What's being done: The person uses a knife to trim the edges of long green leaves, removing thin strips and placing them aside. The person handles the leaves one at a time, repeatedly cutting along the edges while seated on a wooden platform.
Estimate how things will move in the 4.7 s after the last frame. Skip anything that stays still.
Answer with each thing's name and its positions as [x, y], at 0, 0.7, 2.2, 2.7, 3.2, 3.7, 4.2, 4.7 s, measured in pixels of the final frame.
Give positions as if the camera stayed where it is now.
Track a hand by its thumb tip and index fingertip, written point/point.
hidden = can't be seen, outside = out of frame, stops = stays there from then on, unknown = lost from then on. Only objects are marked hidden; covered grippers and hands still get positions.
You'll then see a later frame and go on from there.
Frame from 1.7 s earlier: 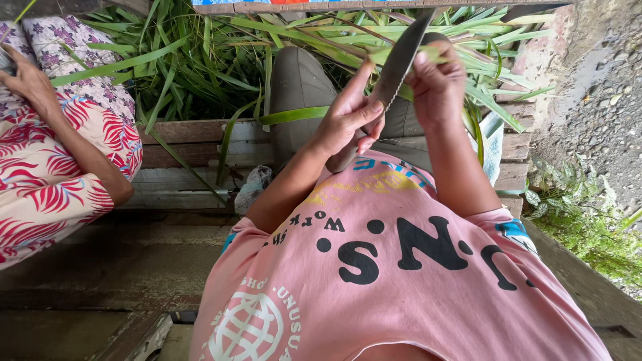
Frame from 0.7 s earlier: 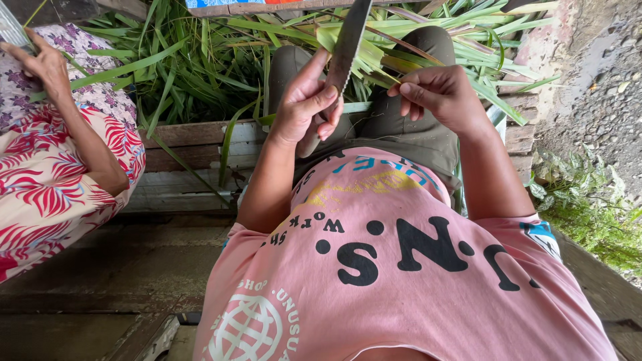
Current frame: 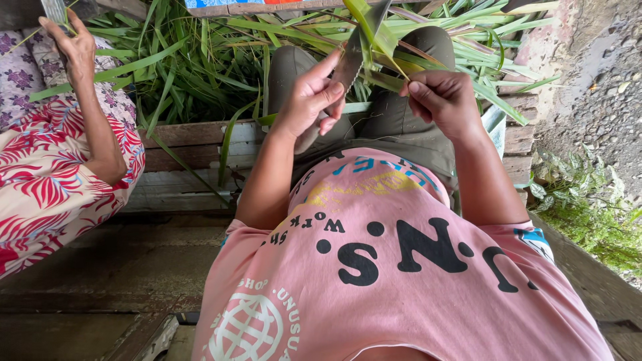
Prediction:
large serrated knife: [346, 70] [351, 72] [371, 76] [366, 65] [368, 76] [380, 91] [341, 69] [338, 66]
green leaf with thin yellow midrib: [377, 36] [389, 45] [379, 52] [381, 62] [384, 62] [389, 44] [363, 66] [362, 64]
left hand: [341, 89]/[342, 46] [350, 85]/[350, 44] [367, 85]/[380, 52] [365, 78]/[376, 52] [366, 93]/[366, 76] [374, 105]/[378, 65] [339, 81]/[342, 40] [339, 75]/[330, 31]
right hand: [410, 83]/[402, 95] [420, 88]/[415, 97] [409, 101]/[402, 105] [412, 109]/[405, 114] [417, 108]/[411, 111] [411, 95]/[403, 102] [399, 110]/[393, 117] [395, 99]/[385, 108]

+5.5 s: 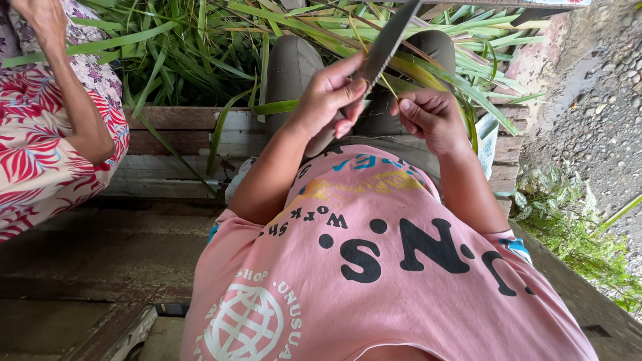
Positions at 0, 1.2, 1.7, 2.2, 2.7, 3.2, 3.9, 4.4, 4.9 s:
large serrated knife: [370, 72] [395, 78] [383, 65] [269, 19] [354, 58] [339, 88] [280, 103] [262, 131] [232, 90]
green leaf with thin yellow midrib: [367, 54] [395, 38] [383, 41] [413, 46] [404, 33] [383, 83] [280, 53] [234, 74] [217, 43]
left hand: [365, 87]/[376, 47] [389, 90]/[401, 47] [380, 73]/[389, 37] outside [352, 66]/[360, 27] [355, 98]/[364, 85] [297, 105]/[302, 96] [275, 120]/[279, 120] [246, 76]/[245, 81]
right hand: [403, 102]/[394, 113] [412, 76]/[410, 98] [405, 81]/[394, 85] [428, 96]/[413, 103] [421, 87]/[409, 96] [387, 19]/[386, 23] outside outside [493, 87]/[505, 76]

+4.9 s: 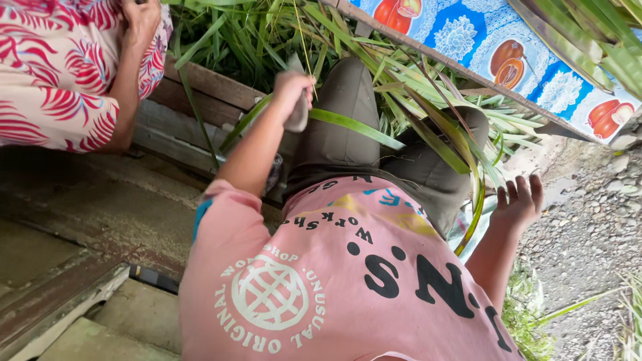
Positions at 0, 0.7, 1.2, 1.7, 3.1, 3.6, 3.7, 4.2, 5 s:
large serrated knife: [295, 88] [319, 59] [349, 95] [367, 108] [469, 121] [465, 126] [467, 133] [464, 154] [464, 160]
long broad green leaf: hidden hidden hidden [477, 40] [469, 72] [488, 82] [499, 84] [498, 107] [500, 115]
left hand: [313, 82]/[312, 86] [335, 56]/[340, 49] [357, 101]/[362, 96] [370, 116]/[375, 98] [460, 132]/[476, 107] [460, 137]/[472, 98] [462, 144]/[475, 107] [459, 160]/[471, 125] [460, 164]/[475, 143]
right hand: [522, 181]/[533, 176] [539, 146]/[548, 135] unknown

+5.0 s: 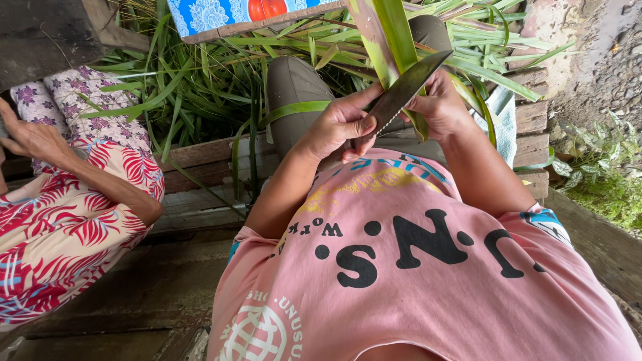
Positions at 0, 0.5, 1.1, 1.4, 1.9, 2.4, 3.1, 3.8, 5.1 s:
large serrated knife: [383, 110] [373, 114] [368, 114] [368, 118] [374, 110] [357, 70] [368, 122] [375, 112] [371, 119]
long broad green leaf: [387, 42] [386, 41] [381, 44] [370, 48] [372, 47] [348, 39] [373, 53] [366, 44] [370, 54]
left hand: [372, 121]/[391, 83] [362, 125]/[378, 90] [360, 125]/[372, 87] [361, 128]/[377, 92] [365, 118]/[379, 85] [352, 92]/[362, 72] [354, 137]/[378, 96] [365, 123]/[378, 82] [363, 131]/[392, 86]
right hand: [400, 101]/[399, 101] [396, 110]/[395, 111] [389, 94]/[391, 104] [384, 113]/[385, 120] [381, 103]/[385, 114] [385, 98]/[381, 114] [392, 110]/[388, 110] [388, 103]/[390, 104] [396, 106]/[389, 107]

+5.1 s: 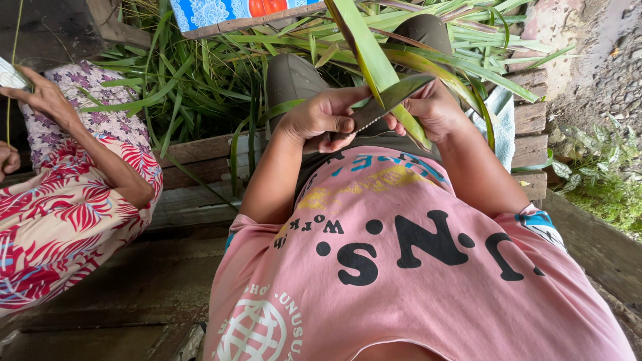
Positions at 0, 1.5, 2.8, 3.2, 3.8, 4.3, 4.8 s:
large serrated knife: [367, 114] [333, 50] [330, 69] [312, 70] [363, 79] [301, 78] [274, 84]
long broad green leaf: [367, 50] [362, 54] [370, 71] [375, 67] [346, 49] [384, 70] [435, 73]
narrow yellow-green leaf strip: hidden [347, 95] [368, 101] [362, 115] [379, 105] [395, 108] [361, 125]
left hand: [359, 126]/[388, 82] [333, 69]/[332, 32] [339, 83]/[317, 57] [322, 82]/[300, 56] [366, 95]/[354, 65] [302, 81]/[283, 56] [269, 78]/[262, 61]
right hand: [393, 103]/[386, 104] [385, 114]/[394, 130] [398, 98]/[423, 104] [436, 110]/[432, 110] [383, 79]/[390, 90] [459, 101]/[457, 110] [524, 99]/[517, 104]

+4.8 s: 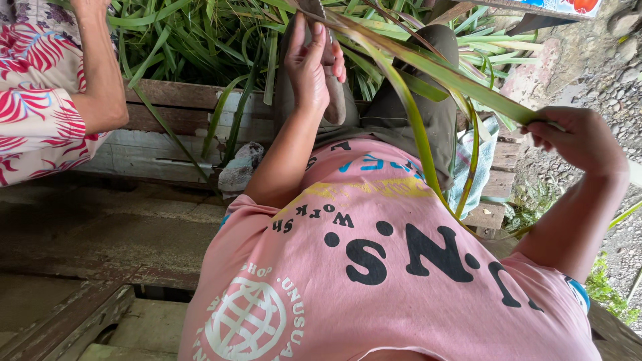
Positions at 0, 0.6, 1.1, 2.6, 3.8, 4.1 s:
large serrated knife: [321, 35] [353, 49] [356, 54] [422, 109] [422, 97] [416, 92]
long broad green leaf: [461, 84] [538, 47] [429, 60] [394, 38] [406, 45] [381, 43]
narrow yellow-green leaf strip: [407, 100] [429, 137] stops
left hand: [321, 26]/[317, 7] [358, 66]/[334, 19] [356, 61]/[348, 19] [418, 116]/[432, 79] [422, 103]/[436, 66] [415, 95]/[426, 78]
right hand: [533, 128]/[525, 132] [541, 79]/[534, 77] [476, 107]/[488, 116] [438, 92]/[431, 94] [435, 92]/[439, 98] [432, 87]/[431, 96]

